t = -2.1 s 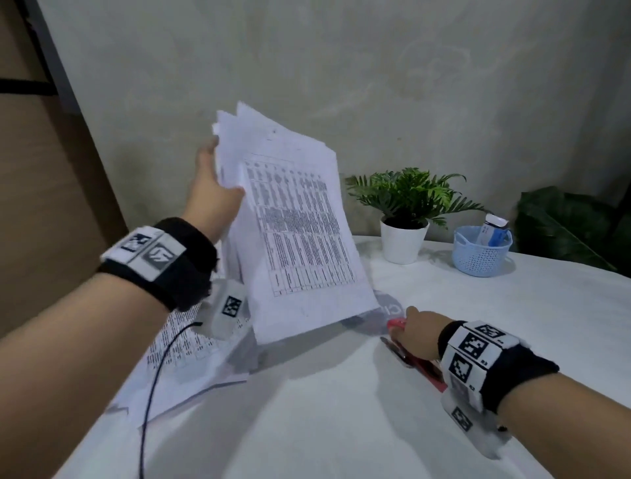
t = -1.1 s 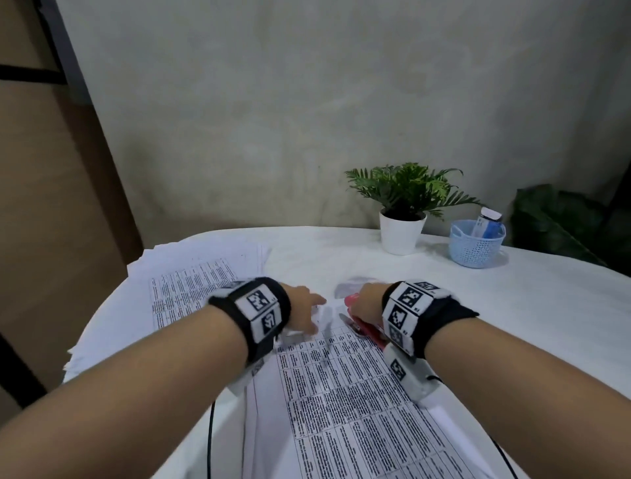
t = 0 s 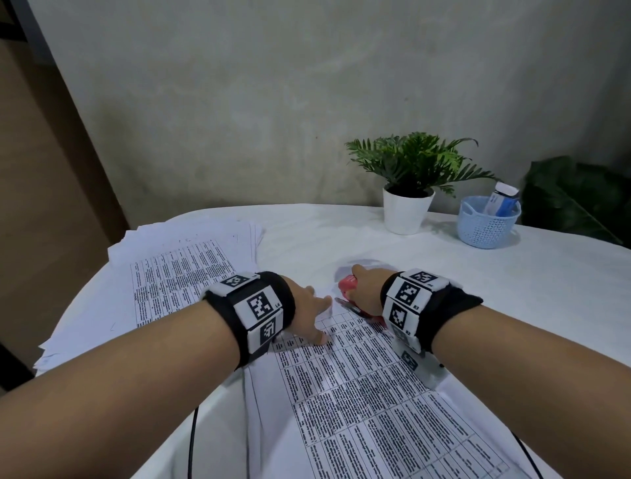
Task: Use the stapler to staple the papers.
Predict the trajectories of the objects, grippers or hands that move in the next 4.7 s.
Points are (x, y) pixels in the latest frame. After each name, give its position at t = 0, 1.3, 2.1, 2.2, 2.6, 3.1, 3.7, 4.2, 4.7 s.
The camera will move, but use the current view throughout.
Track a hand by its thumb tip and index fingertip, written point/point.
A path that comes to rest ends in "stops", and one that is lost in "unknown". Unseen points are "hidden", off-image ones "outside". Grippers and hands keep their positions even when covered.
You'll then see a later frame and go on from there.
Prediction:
red stapler: (353, 296) (337, 281) (356, 303) (356, 303) (364, 296) (334, 324) (310, 295) (306, 292) (304, 289)
thin set of printed sheets: (365, 397) (363, 400) (364, 399) (364, 398) (363, 398) (369, 408) stops
left hand: (330, 340)/(330, 296) (326, 339)/(330, 295) (321, 339)/(323, 311) (322, 339)/(323, 313) (323, 333)/(331, 306) (291, 349)/(289, 316) (289, 351)/(296, 326) (288, 347)/(295, 306) (290, 352)/(291, 315)
right hand: (347, 289)/(355, 285) (336, 291)/(342, 282) (341, 281)/(348, 283) (344, 281)/(352, 283) (346, 272)/(359, 268) (317, 303)/(327, 306) (315, 302)/(314, 287) (311, 300)/(315, 291) (310, 297)/(314, 289)

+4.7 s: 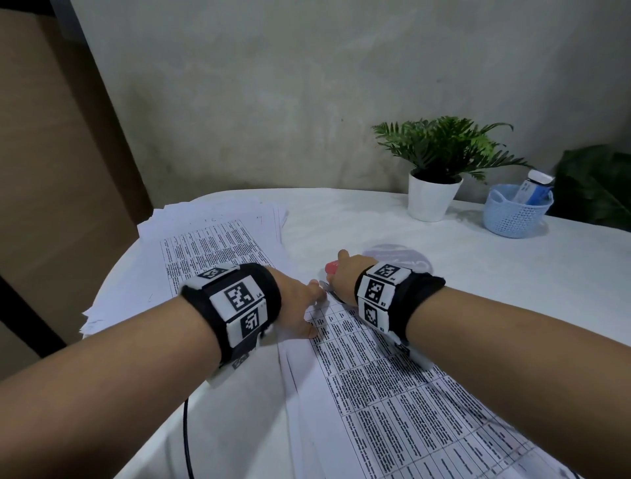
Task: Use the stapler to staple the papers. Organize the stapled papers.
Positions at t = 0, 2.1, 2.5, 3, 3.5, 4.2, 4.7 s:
red stapler: (331, 270) (339, 293) (207, 328) outside outside outside outside
thin set of printed sheets: (394, 387) (219, 223) (245, 240) stops
left hand: (319, 330)/(318, 294) (142, 215)/(141, 218) (79, 276)/(83, 270) outside outside outside outside
right hand: (339, 278)/(341, 270) (308, 263)/(325, 264) (161, 304)/(197, 290) outside outside outside/(2, 443) outside

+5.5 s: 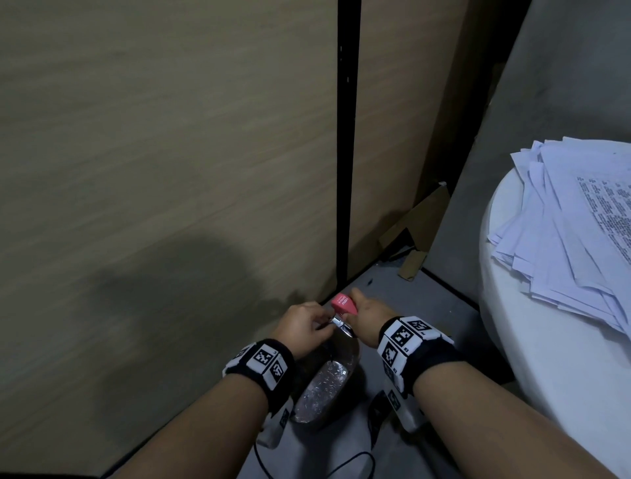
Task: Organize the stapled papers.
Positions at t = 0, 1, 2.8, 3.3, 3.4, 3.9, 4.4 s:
red stapler: (344, 307) (344, 309) (543, 243) outside outside outside outside
thick stack of printed sheets: (560, 245) (560, 245) (560, 245) (560, 245) (560, 245) (560, 245) outside
left hand: (334, 325)/(336, 316) (340, 325)/(337, 316) (399, 200)/(401, 200) outside/(601, 185) outside/(595, 193) (611, 206)/(574, 174) (590, 193)/(547, 174)
right hand: (343, 313)/(349, 303) (345, 315)/(351, 305) (516, 206)/(531, 193) outside outside outside outside

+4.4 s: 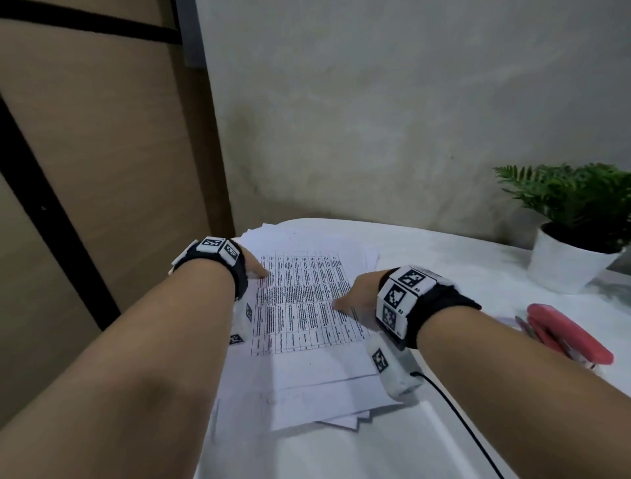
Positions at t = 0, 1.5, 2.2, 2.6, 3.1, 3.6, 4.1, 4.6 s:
thick stack of printed sheets: (301, 321) (496, 241) (572, 225) (496, 290) (458, 447) (482, 450) (480, 455) (496, 475)
left hand: (267, 272)/(246, 260) (446, 175)/(392, 120) (484, 148)/(409, 124) (415, 266)/(395, 244) (359, 391)/(342, 382) (372, 352)/(355, 365) (415, 383)/(384, 385) (406, 371)/(388, 377)
right hand: (335, 299)/(367, 308) outside outside outside (545, 465)/(591, 460) (584, 458)/outside (575, 462)/outside (586, 472)/outside

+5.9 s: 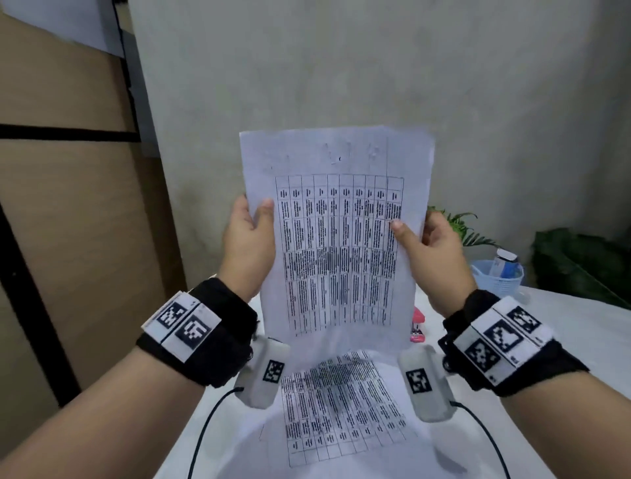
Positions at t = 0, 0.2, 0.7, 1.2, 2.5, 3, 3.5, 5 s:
red stapler: (418, 325) (418, 325) (406, 317) (417, 282) (339, 128) (386, 213) (375, 331) (402, 300)
thin set of printed sheets: hidden hidden (318, 218) (313, 184) hidden (222, 287) (215, 333) (201, 357)
left hand: (266, 196)/(270, 195) (281, 220)/(269, 211) (274, 220)/(274, 216) (280, 219)/(281, 215) (313, 243)/(318, 229) (194, 250)/(196, 245) (195, 313)/(184, 300) (282, 277)/(284, 258)
right hand: (395, 219)/(397, 213) (378, 239)/(392, 226) (395, 303)/(410, 310) (407, 272)/(411, 279) (328, 89)/(322, 124) (381, 176)/(374, 208) (346, 305)/(356, 336) (385, 267)/(385, 298)

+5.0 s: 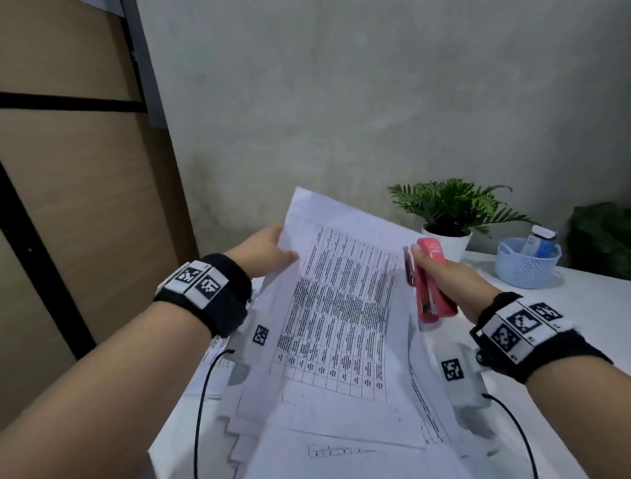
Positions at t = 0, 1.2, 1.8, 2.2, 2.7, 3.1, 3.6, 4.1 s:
red stapler: (430, 281) (428, 261) (443, 250) (450, 247) (462, 252) (455, 258) (433, 244) (435, 255)
thin set of printed sheets: (337, 308) (357, 244) (366, 246) (368, 250) (373, 252) (368, 245) (354, 229) (360, 241)
left hand: (298, 254)/(299, 234) (293, 201)/(283, 193) (291, 148)/(302, 103) (301, 143)/(293, 148) (307, 170)/(315, 163) (310, 152)/(293, 187) (281, 145)/(257, 121) (300, 175)/(299, 200)
right hand: (412, 244)/(409, 279) (413, 225)/(397, 239) (427, 211)/(408, 229) (457, 217)/(410, 220) (467, 210)/(424, 216) (459, 223)/(415, 224) (415, 206)/(402, 223) (420, 214)/(398, 224)

